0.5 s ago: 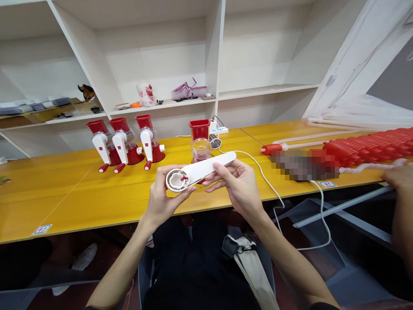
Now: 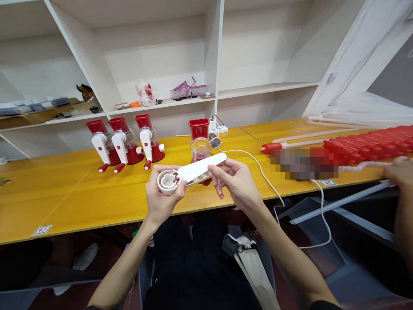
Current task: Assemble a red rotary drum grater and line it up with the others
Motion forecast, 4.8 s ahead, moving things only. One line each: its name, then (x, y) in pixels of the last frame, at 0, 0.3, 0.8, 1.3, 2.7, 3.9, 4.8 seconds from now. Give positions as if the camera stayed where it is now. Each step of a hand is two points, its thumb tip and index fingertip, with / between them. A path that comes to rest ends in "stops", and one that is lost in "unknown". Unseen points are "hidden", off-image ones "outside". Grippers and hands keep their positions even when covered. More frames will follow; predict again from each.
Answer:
white handle cover plate: (202, 167) (197, 166) (197, 170) (195, 171) (196, 172) (197, 171) (192, 188)
left hand: (186, 181)/(175, 172) (179, 179)/(166, 171) (179, 180)/(170, 171) (176, 179)/(171, 170) (176, 179)/(171, 169) (182, 181)/(175, 161) (187, 183)/(178, 156)
right hand: (210, 164)/(211, 170) (207, 177)/(210, 162) (210, 177)/(208, 163) (208, 176)/(202, 167) (209, 175)/(203, 170) (217, 166)/(210, 164) (185, 191)/(193, 189)

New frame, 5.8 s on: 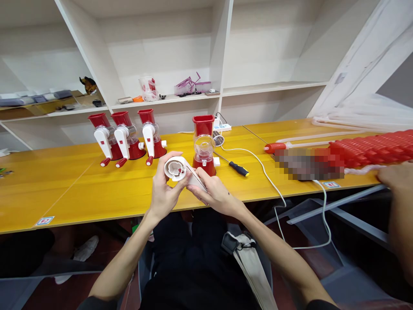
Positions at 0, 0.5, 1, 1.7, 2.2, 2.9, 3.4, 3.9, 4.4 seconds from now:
white crank handle with red grip: (188, 177) (187, 177) (192, 179) (192, 179) (190, 178) (188, 178) (186, 178) (186, 178) (196, 187)
white handle cover plate: (193, 182) (193, 182) (197, 185) (197, 186) (195, 184) (193, 185) (190, 184) (190, 184) (201, 197)
left hand: (191, 173)/(181, 155) (192, 174)/(182, 158) (190, 181)/(184, 149) (192, 180)/(185, 155) (192, 179)/(182, 151) (188, 178)/(178, 154) (186, 174)/(177, 158) (183, 175)/(176, 158) (192, 191)/(191, 166)
right hand: (186, 187)/(195, 185) (187, 188)/(197, 187) (192, 186)/(189, 186) (193, 187)/(187, 185) (189, 185)/(182, 176) (186, 187)/(180, 169) (184, 188)/(181, 166) (184, 188)/(183, 177) (196, 184)/(190, 179)

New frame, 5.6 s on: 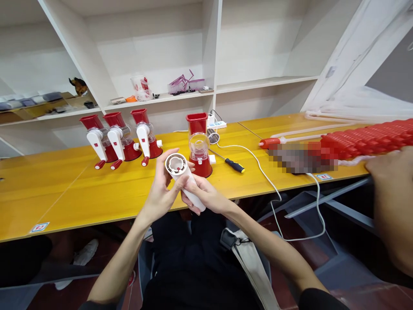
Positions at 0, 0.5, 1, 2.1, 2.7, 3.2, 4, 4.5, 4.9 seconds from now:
white crank handle with red grip: (186, 181) (173, 169) (175, 173) (171, 175) (146, 166) (160, 173) stops
white handle cover plate: (190, 189) (182, 177) (185, 181) (179, 180) (151, 171) hidden hidden hidden hidden
red grater body with clear housing: (199, 145) (199, 145) (199, 145) (199, 145) (199, 145) (199, 145) (199, 145) (198, 150) (200, 155)
metal grating drum: (214, 137) (214, 137) (214, 137) (214, 137) (214, 137) (214, 137) (227, 128) (234, 136) (236, 139)
left hand: (186, 176)/(178, 153) (183, 168)/(184, 166) (188, 168)/(183, 163) (187, 171)/(183, 170) (155, 154)/(155, 161) (170, 172)/(168, 173) (200, 151)/(186, 136) (198, 148)/(198, 134) (191, 150)/(199, 146)
right hand: (183, 183)/(184, 191) (180, 185)/(186, 192) (185, 173)/(187, 196) (183, 180)/(179, 189) (211, 153)/(209, 156) (218, 137)/(215, 131) (234, 125)/(238, 130) (233, 144)/(238, 139) (235, 145)/(237, 141)

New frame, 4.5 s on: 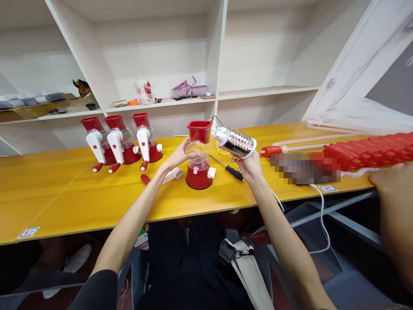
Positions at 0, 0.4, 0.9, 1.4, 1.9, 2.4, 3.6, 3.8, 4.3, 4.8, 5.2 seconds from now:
white crank handle with red grip: (165, 177) (165, 177) (165, 177) (165, 177) (165, 177) (165, 177) (165, 177) (160, 178) (153, 180) (168, 173) (166, 174)
red grater body with clear housing: (199, 156) (201, 162) (201, 163) (200, 167) (200, 168) (200, 167) (195, 171) (194, 170) (195, 170) (205, 161) (205, 159)
metal grating drum: (236, 143) (238, 146) (227, 156) (210, 162) (211, 162) (208, 161) (196, 170) (195, 169) (197, 168) (207, 159) (209, 157)
left hand: (199, 154)/(199, 140) (191, 156)/(200, 152) (188, 154)/(197, 155) (185, 167)/(180, 157) (185, 174)/(182, 164) (185, 173)/(183, 161) (176, 165)/(171, 168) (168, 162)/(168, 168) (174, 179)/(172, 174) (175, 175)/(169, 177) (163, 163)/(167, 173)
right hand: (235, 151)/(240, 146) (236, 152)/(238, 148) (229, 163)/(230, 157) (216, 162)/(220, 156) (228, 165)/(219, 161) (223, 154)/(222, 159) (203, 178)/(197, 169) (202, 177)/(197, 162) (202, 175)/(198, 171) (212, 165)/(207, 163) (212, 165)/(204, 160)

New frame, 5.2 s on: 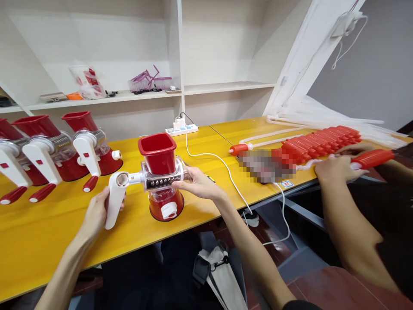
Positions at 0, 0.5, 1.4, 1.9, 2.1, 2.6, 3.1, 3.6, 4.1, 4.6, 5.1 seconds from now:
white crank handle with red grip: (115, 200) (110, 195) (117, 208) (116, 217) (120, 218) (120, 220) (122, 219) (121, 223) (91, 206) (87, 211) (95, 213)
red grater body with clear housing: (163, 177) (163, 180) (166, 180) (167, 182) (166, 182) (166, 186) (166, 186) (165, 187) (161, 183) (162, 176) (163, 176)
metal grating drum: (163, 178) (163, 177) (169, 177) (170, 178) (169, 179) (170, 183) (170, 183) (169, 185) (164, 179) (165, 170) (168, 168)
left hand: (111, 184)/(122, 192) (111, 189)/(108, 179) (112, 195)/(126, 199) (114, 210)/(129, 214) (118, 213)/(132, 217) (114, 219)/(131, 219) (115, 220)/(132, 218) (116, 226)/(136, 222) (76, 196)/(106, 199) (73, 204)/(104, 203) (89, 206)/(112, 204)
right hand: (171, 186)/(163, 177) (170, 186)/(165, 176) (175, 182)/(171, 172) (177, 182)/(173, 173) (177, 182)/(171, 172) (178, 186)/(168, 173) (178, 185)/(168, 170) (179, 186)/(170, 173) (171, 181)/(165, 170) (173, 172)/(168, 156) (175, 159)/(172, 156)

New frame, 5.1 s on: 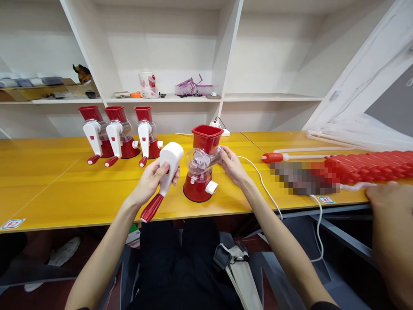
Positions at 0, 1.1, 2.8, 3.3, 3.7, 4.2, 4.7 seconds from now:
white crank handle with red grip: (166, 172) (211, 201) (247, 160) (242, 159) (240, 162) (237, 165) (228, 167)
red grater body with clear housing: (203, 164) (203, 157) (223, 159) (220, 157) (216, 161) (208, 165) (199, 164)
metal grating drum: (208, 158) (229, 149) hidden hidden (177, 156) (190, 161) hidden
left hand: (170, 163)/(175, 170) (190, 154)/(187, 135) unknown
right hand: (219, 149)/(213, 148) (203, 199)/(199, 192) (226, 159)/(238, 150) (225, 157)/(233, 148) (222, 157)/(230, 153) (219, 160)/(219, 151) (209, 167)/(210, 157)

